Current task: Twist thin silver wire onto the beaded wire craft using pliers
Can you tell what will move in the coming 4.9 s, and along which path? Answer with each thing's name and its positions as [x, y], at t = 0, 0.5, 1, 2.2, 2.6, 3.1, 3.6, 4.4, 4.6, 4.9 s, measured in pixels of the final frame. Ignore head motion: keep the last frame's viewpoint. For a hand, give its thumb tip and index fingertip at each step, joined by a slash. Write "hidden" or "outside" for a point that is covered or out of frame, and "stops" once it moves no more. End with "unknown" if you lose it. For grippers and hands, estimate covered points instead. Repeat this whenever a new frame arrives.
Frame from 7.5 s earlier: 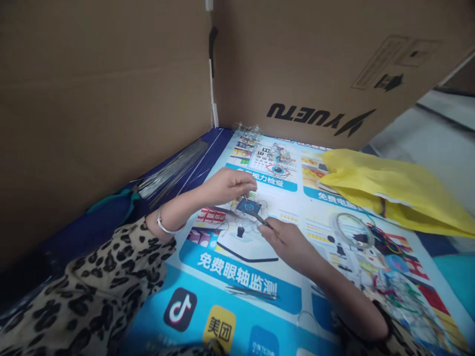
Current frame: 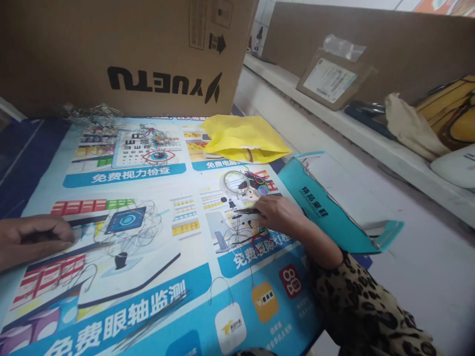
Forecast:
yellow-handled pliers: [251, 211] [275, 190] [267, 188] [178, 190] [125, 186] [146, 189] [143, 193] [118, 223] stops
thin silver wire piece: hidden hidden hidden [72, 214] [96, 197] [118, 198] [123, 199] [84, 193] [88, 195] [88, 195]
right hand: [263, 212]/[262, 214] [272, 201]/[271, 201] [261, 202]/[263, 205] [164, 207]/[170, 209] [102, 203]/[117, 206] [129, 195]/[138, 198] [130, 199]/[136, 203] [110, 216]/[122, 238] [113, 215]/[122, 239] [115, 215]/[120, 241]

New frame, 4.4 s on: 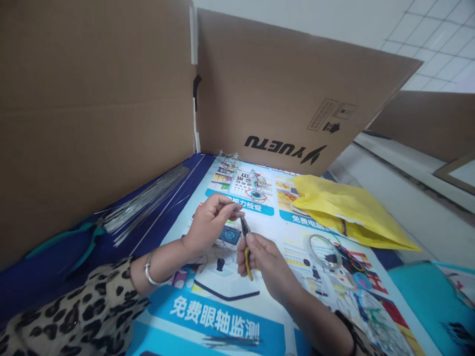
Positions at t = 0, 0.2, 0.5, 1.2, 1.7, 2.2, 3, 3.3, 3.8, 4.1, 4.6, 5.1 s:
thin silver wire piece: [240, 212] [241, 213] [240, 213] [242, 213] [241, 215] [241, 215] [239, 219] [239, 215] [235, 223] [234, 222] [238, 217] [238, 217]
left hand: [236, 204]/[233, 206] [237, 208]/[237, 209] [237, 212]/[239, 211] [236, 216]/[243, 216] [235, 219]/[241, 216] [235, 219]/[240, 219] [237, 218]/[241, 223] [237, 212]/[241, 219] [235, 221]/[234, 231] [231, 221]/[234, 230] [235, 217]/[235, 229] [233, 218]/[231, 229]
right hand: [248, 233]/[241, 250] [248, 233]/[240, 251] [248, 233]/[240, 252] [246, 233]/[247, 253] [245, 234]/[242, 252] [245, 236]/[245, 254] [247, 240]/[253, 252] [249, 235]/[252, 253] [249, 235]/[253, 252] [248, 236]/[255, 252] [246, 237]/[250, 254] [246, 236]/[249, 254]

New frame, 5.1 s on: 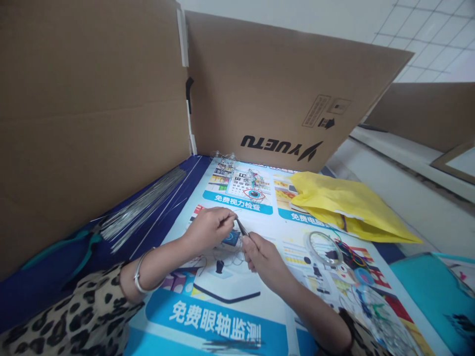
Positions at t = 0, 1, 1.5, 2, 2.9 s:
yellow-handled pliers: [244, 233] [243, 234] [243, 240] [239, 242] [244, 247]
thin silver wire piece: [235, 218] [235, 218] [230, 226] [227, 228] [192, 234]
left hand: [230, 219]/[228, 231] [229, 220]/[230, 229] [228, 223]/[223, 235] [232, 221]/[235, 226] [186, 238]/[188, 241]
right hand: [244, 237]/[247, 254] [244, 237]/[247, 255] [242, 246]/[250, 259] [239, 246]/[246, 267] [242, 256]/[255, 271]

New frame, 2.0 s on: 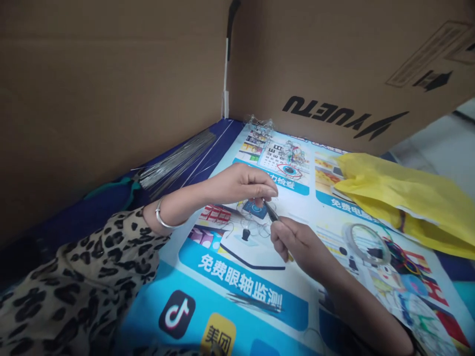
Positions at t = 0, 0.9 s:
thin silver wire piece: [263, 200] [221, 198]
left hand: [275, 193]/[274, 199] [214, 201]/[216, 204]
right hand: [274, 221]/[277, 242] [278, 231]/[288, 249]

